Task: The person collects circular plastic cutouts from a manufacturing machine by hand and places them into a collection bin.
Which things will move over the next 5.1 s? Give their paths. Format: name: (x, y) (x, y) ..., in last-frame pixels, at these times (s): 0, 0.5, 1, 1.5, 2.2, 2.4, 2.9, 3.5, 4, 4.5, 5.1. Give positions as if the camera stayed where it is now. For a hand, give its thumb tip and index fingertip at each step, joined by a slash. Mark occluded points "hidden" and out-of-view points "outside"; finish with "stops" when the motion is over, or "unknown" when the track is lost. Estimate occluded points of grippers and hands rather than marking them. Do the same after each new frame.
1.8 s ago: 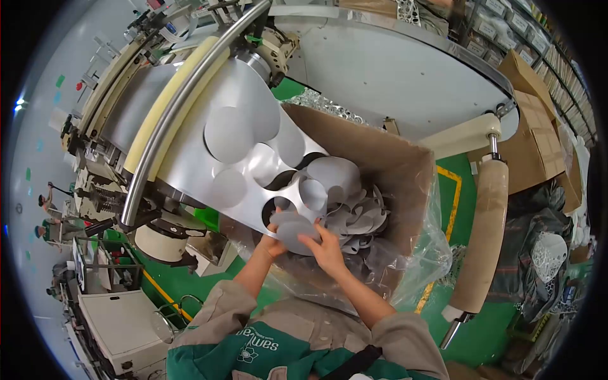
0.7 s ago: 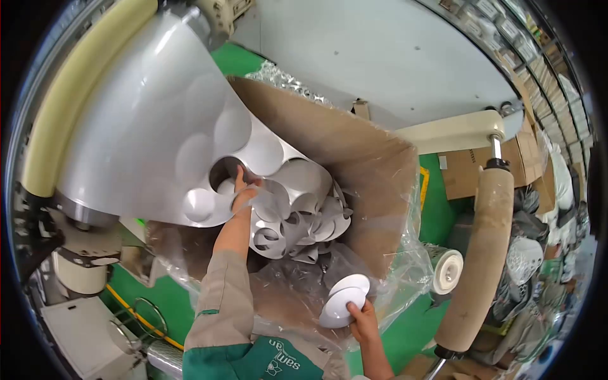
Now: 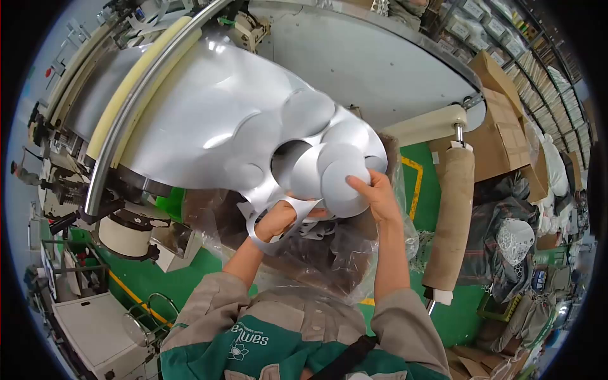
stack of silver-white round cutouts: (340, 179) (373, 173) (372, 189) (250, 192) (422, 219) (436, 242) (381, 269) (418, 260) (358, 294) (342, 358) outside
silver sheet with circular holes: (261, 152) (245, 157) (253, 170) (204, 160) (276, 174) (263, 169) (264, 179) (247, 191) (270, 270) (373, 345) (342, 334)
left hand: (314, 204)/(318, 184) (295, 221)/(300, 197) (248, 225)/(235, 223) (231, 203)/(237, 197) (380, 252)/(379, 225) (316, 195)/(321, 199) (329, 227)/(333, 232) (302, 209)/(322, 196) (313, 275)/(350, 252) (372, 349)/(389, 342) (320, 339)/(330, 330)
right hand: (356, 179)/(352, 169) (392, 178)/(385, 171) (384, 195)/(381, 191) (259, 186)/(258, 178) (432, 222)/(427, 208) (446, 248)/(442, 234) (386, 271)/(385, 261) (420, 267)/(426, 251) (364, 299)/(374, 272) (344, 366)/(348, 355) outside

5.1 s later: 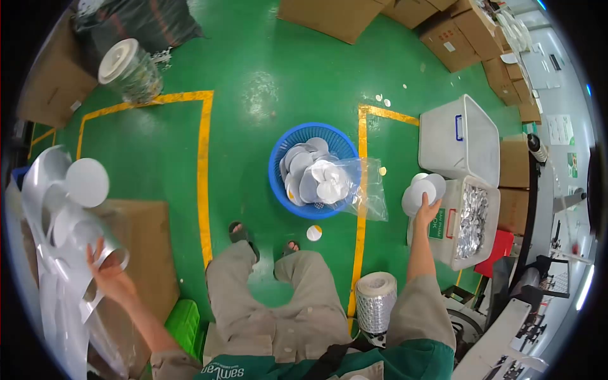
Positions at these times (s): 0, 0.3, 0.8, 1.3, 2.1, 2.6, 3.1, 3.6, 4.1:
stack of silver-white round cutouts: (423, 194) (392, 174) (315, 205) hidden hidden hidden hidden hidden hidden
silver sheet with circular holes: (62, 242) (81, 229) (70, 255) (73, 303) (83, 316) (78, 345) (70, 341) (78, 357) (74, 351)
left hand: (90, 262)/(88, 244) (101, 241)/(97, 226) (105, 245)/(108, 227) (58, 303)/(58, 278) unknown
right hand: (424, 193)/(436, 193) (392, 178)/(396, 174) (315, 192)/(311, 189) unknown

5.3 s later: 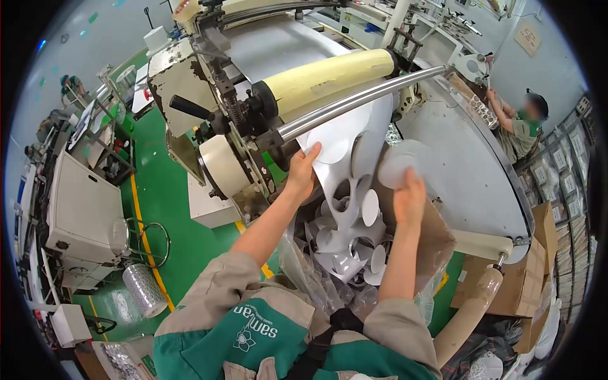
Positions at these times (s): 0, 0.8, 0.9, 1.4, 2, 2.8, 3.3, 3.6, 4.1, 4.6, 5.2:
stack of silver-white round cutouts: (403, 164) (389, 224) (383, 232) (353, 247) (393, 229) (406, 220) (404, 235) (395, 207) (414, 233) (384, 231) (417, 225)
silver sheet with circular holes: (342, 176) (332, 204) (332, 204) (332, 204) (344, 201) (378, 182) (394, 188) (387, 160) (365, 201) (385, 184) (356, 207)
left hand: (318, 145)/(325, 143) (174, 110)/(158, 109) (173, 110)/(156, 109) (160, 126)/(149, 125) (341, 237)/(332, 241) (400, 200)/(404, 212) (420, 130)/(436, 143) (390, 156)/(399, 156) (371, 189)/(380, 191) (380, 167)/(391, 162) (351, 227)/(355, 219)
right hand: (409, 168)/(405, 159) (393, 225)/(395, 222) (386, 233)/(389, 230) (360, 246)/(359, 244) (399, 231)/(396, 230) (421, 222)/(421, 217) (408, 237)/(409, 218) (406, 205)/(401, 191) (414, 243)/(418, 233) (394, 225)/(386, 215) (423, 225)/(426, 211)

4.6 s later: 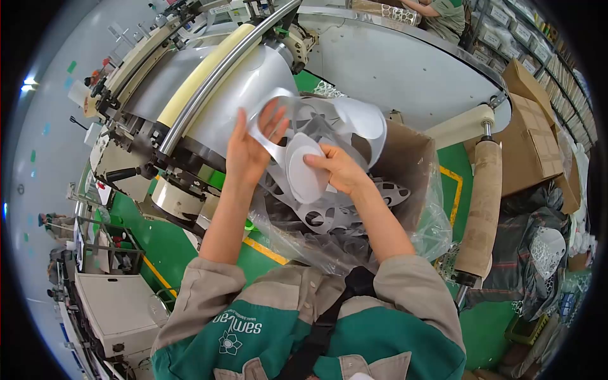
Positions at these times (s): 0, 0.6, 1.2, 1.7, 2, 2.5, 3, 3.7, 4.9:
stack of silver-white round cutouts: (306, 168) (322, 143) (314, 192) (311, 181) (346, 132) (406, 165) (420, 131) (367, 155) (328, 122)
silver sheet with circular holes: (290, 128) (289, 165) (286, 170) (281, 157) (287, 154) (313, 132) (300, 129) (287, 171) (280, 194)
left hand: (249, 120)/(265, 108) (292, 184)/(294, 175) (260, 178)/(269, 168) (246, 145)/(264, 135) (233, 107)/(256, 97) (241, 42)/(264, 33) (194, 26)/(216, 16) (340, 188)/(345, 180) (112, 191)/(105, 197)
right hand: (308, 157)/(301, 154) (325, 139)/(326, 124) (316, 176)/(309, 179) (313, 174)/(302, 176) (353, 122)/(354, 120) (414, 157)/(403, 141) (431, 130)/(428, 123) (377, 150)/(375, 142) (329, 121)/(334, 117)

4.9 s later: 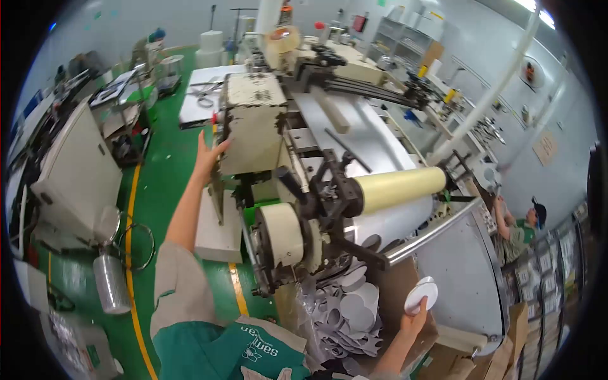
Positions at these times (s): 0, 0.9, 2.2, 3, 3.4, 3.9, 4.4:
stack of silver-white round cutouts: (421, 295) hidden (451, 308) (396, 267) (397, 262) (425, 269) (407, 267)
silver sheet with circular holes: (342, 304) (342, 304) (387, 271) (369, 292) (371, 289) (375, 269) (375, 265)
left hand: (226, 145)/(207, 131) (322, 294)/(325, 287) (370, 265)/(370, 264) (377, 258)/(380, 256) (374, 256)/(376, 253) (365, 229)/(372, 224) (370, 256)/(374, 253)
right hand: (425, 299)/(424, 294) outside (451, 310)/(450, 303) (402, 277)/(399, 271) (399, 270)/(398, 260) (427, 274)/(427, 264) (411, 272)/(406, 263)

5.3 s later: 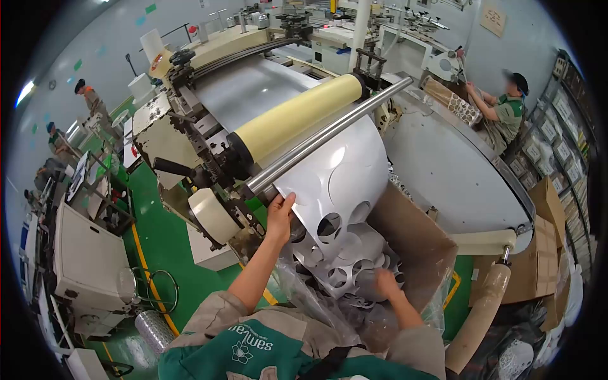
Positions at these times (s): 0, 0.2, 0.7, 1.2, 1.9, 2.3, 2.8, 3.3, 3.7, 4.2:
stack of silver-white round cutouts: (371, 283) (343, 215) (368, 207) (378, 202) (372, 270) (344, 221) (320, 191) (351, 239) (366, 262) (365, 234)
silver sheet with circular holes: (333, 204) (326, 206) (327, 203) (332, 196) (337, 204) (325, 191) (325, 227) (330, 191) (334, 203) (331, 204)
left hand: (292, 194)/(296, 191) (293, 196)/(296, 193) (294, 190)/(299, 188) (295, 190)/(312, 183) (294, 195)/(301, 188) (302, 205)/(307, 202) (282, 190)/(297, 188) (319, 182)/(338, 176) (294, 196)/(301, 191) (306, 205)/(307, 202)
right hand: (372, 279)/(376, 271) (346, 220)/(350, 202) (367, 208)/(374, 196) (377, 202)/(376, 194) (380, 267)/(382, 258) (354, 225)/(355, 213) (329, 193)/(327, 184) (359, 192)/(360, 188) (379, 270)/(382, 265) (364, 238)/(366, 231)

